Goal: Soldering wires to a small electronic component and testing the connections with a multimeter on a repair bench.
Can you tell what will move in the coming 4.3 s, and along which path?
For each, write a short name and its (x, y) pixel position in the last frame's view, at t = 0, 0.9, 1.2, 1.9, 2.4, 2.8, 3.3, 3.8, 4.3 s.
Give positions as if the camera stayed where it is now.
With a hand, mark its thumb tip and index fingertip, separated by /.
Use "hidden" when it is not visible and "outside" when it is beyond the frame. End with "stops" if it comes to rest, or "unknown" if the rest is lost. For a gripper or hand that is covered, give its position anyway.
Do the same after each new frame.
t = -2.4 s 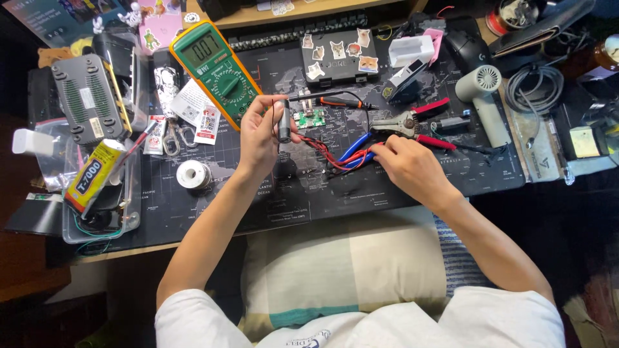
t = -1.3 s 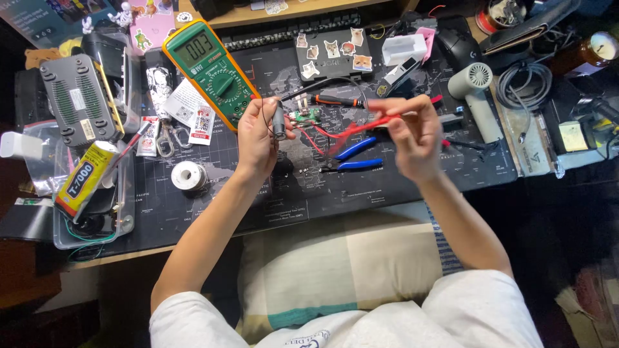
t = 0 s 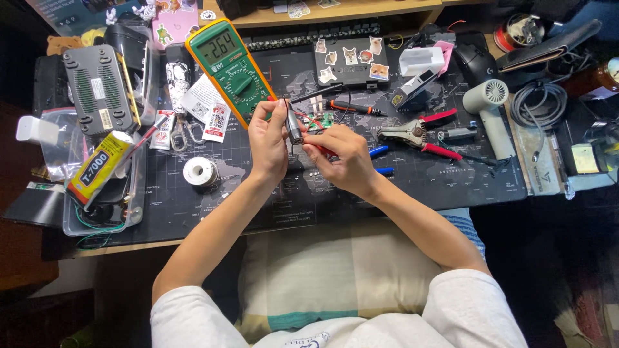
grey cylindrical battery with wire leads: (292, 125) (293, 126) (294, 126) (295, 122) (296, 118) (297, 123) (311, 154) (278, 123) (305, 64)
red multimeter probe: (323, 149) (323, 150) (324, 150) (326, 149) (327, 150) (330, 153) (352, 137) (371, 172) (370, 177)
black multimeter probe: (313, 94) (314, 95) (315, 95) (315, 93) (316, 91) (318, 93) (340, 120) (389, 161) (383, 174)
left hand: (280, 102)/(283, 103) (280, 103)/(281, 108) (283, 102)/(284, 106) (286, 100)/(285, 106) (286, 98)/(282, 105) (286, 99)/(283, 106) (313, 129)/(306, 125) (278, 123)/(258, 113) (304, 73)/(306, 61)
right hand: (306, 146)/(301, 143) (307, 145)/(302, 143) (307, 145)/(304, 143) (308, 146)/(304, 129) (307, 146)/(306, 133) (308, 149)/(307, 134) (336, 126)/(340, 98) (373, 153)/(350, 144) (374, 168)/(341, 155)

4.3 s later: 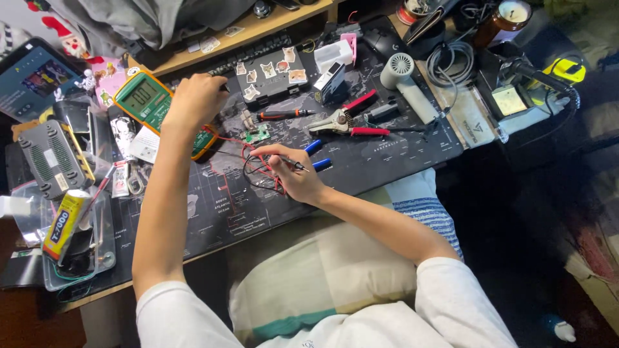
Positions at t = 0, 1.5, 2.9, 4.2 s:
grey cylindrical battery with wire leads: (382, 112) (382, 112) (197, 110) (214, 143)
red multimeter probe: (280, 169) (284, 157) (291, 134) (279, 132)
black multimeter probe: (292, 163) (290, 139) (259, 117) (242, 129)
left hand: (223, 95)/(223, 84) (319, 81)/(322, 82) (206, 120)/(188, 97) (217, 144)/(211, 131)
right hand: (273, 159)/(253, 156) (272, 147)/(255, 157) (272, 124)/(263, 116) (250, 125)/(244, 125)

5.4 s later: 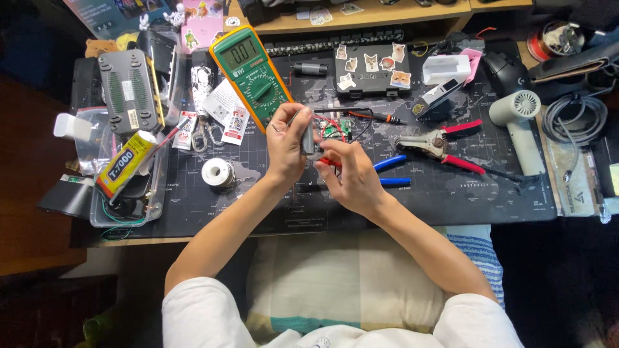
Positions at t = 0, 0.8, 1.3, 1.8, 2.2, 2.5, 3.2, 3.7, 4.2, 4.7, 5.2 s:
grey cylindrical battery with wire leads: (308, 137) (311, 142) (311, 144) (311, 144) (312, 145) (312, 147) (304, 156) (303, 158) (300, 154) (314, 169) (330, 176)
red multimeter probe: (328, 161) (329, 164) (331, 165) (331, 165) (332, 166) (332, 170) (321, 199) (322, 207) (379, 226) (389, 179) (399, 164)
black multimeter probe: (331, 110) (335, 112) (337, 114) (338, 115) (339, 116) (338, 128) (337, 153) (335, 153) (338, 144) (365, 149) (408, 149)
left hand: (309, 110)/(307, 109) (312, 112)/(306, 115) (312, 114)/(306, 116) (313, 114)/(305, 117) (314, 116)/(306, 117) (316, 116)/(309, 117) (324, 138)/(318, 129) (325, 134)/(318, 124) (314, 126)/(307, 119) (333, 157)/(323, 148) (342, 178)/(337, 169)
right hand: (316, 163)/(320, 142) (315, 162)/(319, 142) (317, 163)/(320, 138) (318, 163)/(321, 139) (318, 163)/(321, 137) (319, 165)/(321, 138) (317, 195)/(317, 187) (318, 197)/(318, 192) (356, 186)/(340, 178) (370, 162)/(360, 137) (370, 156)/(362, 134)

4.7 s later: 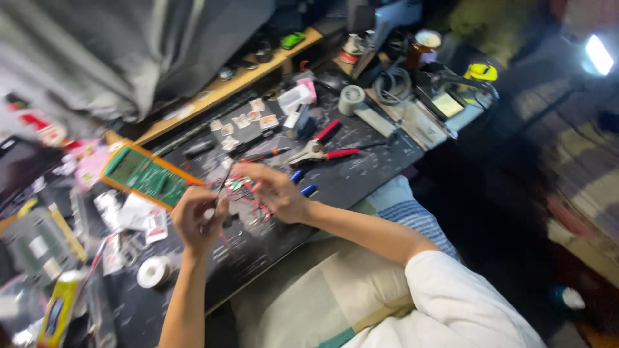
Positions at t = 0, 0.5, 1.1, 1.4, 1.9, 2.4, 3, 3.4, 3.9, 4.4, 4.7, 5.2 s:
grey cylindrical battery with wire leads: (215, 215) (229, 215) (196, 193) (191, 191) (205, 192) (197, 193) (203, 189) (198, 189) (209, 195) (205, 195) (204, 192) (198, 181)
red multimeter probe: (253, 189) (258, 182) (300, 171) (294, 198) (280, 215) stops
black multimeter probe: (225, 178) (244, 172) (285, 169) (283, 181) (255, 205) (256, 211) stops
left hand: (230, 198)/(218, 196) (247, 210)/(239, 206) (208, 191)/(194, 179) (208, 186)/(190, 178) (218, 190)/(209, 181) (175, 194)/(182, 181) (209, 192)/(193, 185) (208, 193)/(188, 192) (222, 206)/(196, 203) (219, 204)/(194, 197) (214, 199)/(197, 183) (212, 183)/(199, 171)
right hand: (252, 186)/(236, 173) (251, 182)/(239, 171) (285, 164)/(286, 166) (282, 190)/(285, 186) (262, 220)/(261, 212) (262, 202)/(255, 191) (213, 183)/(213, 183) (209, 186)/(204, 180) (215, 185)/(211, 184) (218, 190)/(214, 191) (215, 200)/(217, 192) (229, 153)/(222, 145)

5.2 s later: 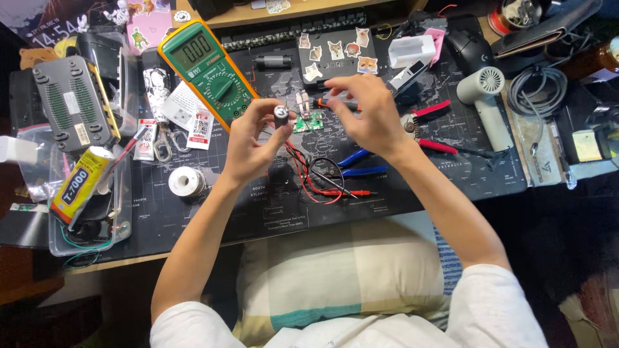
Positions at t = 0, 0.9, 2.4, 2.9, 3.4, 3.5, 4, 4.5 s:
grey cylindrical battery with wire leads: (280, 117) (279, 115) (282, 117) (259, 109) (293, 122) (294, 121) (287, 124) (205, 92)
left hand: (294, 126)/(286, 105) (291, 121)/(277, 101) (294, 121)/(287, 108) (264, 118)/(247, 100) (287, 128)/(280, 110) (288, 128)/(279, 109) (278, 127)/(275, 108) (172, 90)/(184, 82)
right hand: (328, 98)/(327, 85) (321, 124)/(323, 126) (334, 137)/(341, 133) (327, 116)/(326, 105) (312, 135)/(312, 112) (311, 135)/(312, 111) (308, 139)/(305, 115) (269, 68)/(269, 55)

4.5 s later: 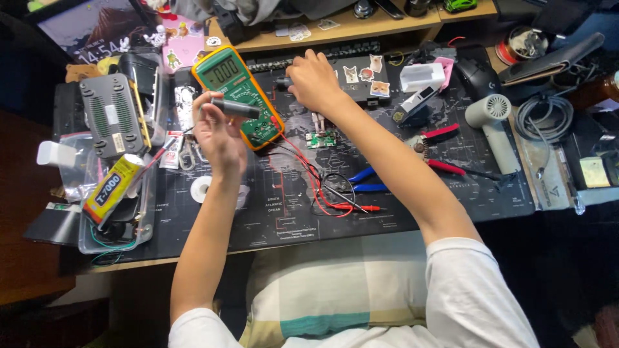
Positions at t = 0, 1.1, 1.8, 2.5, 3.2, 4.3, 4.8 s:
grey cylindrical battery with wire leads: (286, 84) (374, 151) (371, 150) (365, 152) (366, 151) (369, 155) (364, 155)
grey cylindrical battery with wire leads: (235, 108) (333, 153) (342, 156) (330, 139) (310, 122) (333, 146) (332, 146)
left hand: (207, 106)/(217, 99) (367, 156)/(343, 156) (366, 149)/(351, 156) (354, 153)/(340, 143) (336, 128)/(320, 126) (365, 154)/(344, 149) (357, 152)/(341, 149)
right hand: (290, 88)/(291, 77) (355, 156)/(365, 145) (351, 153)/(361, 142) (350, 156)/(358, 144) (350, 159)/(355, 145) (350, 157)/(357, 147) (350, 160)/(360, 148)

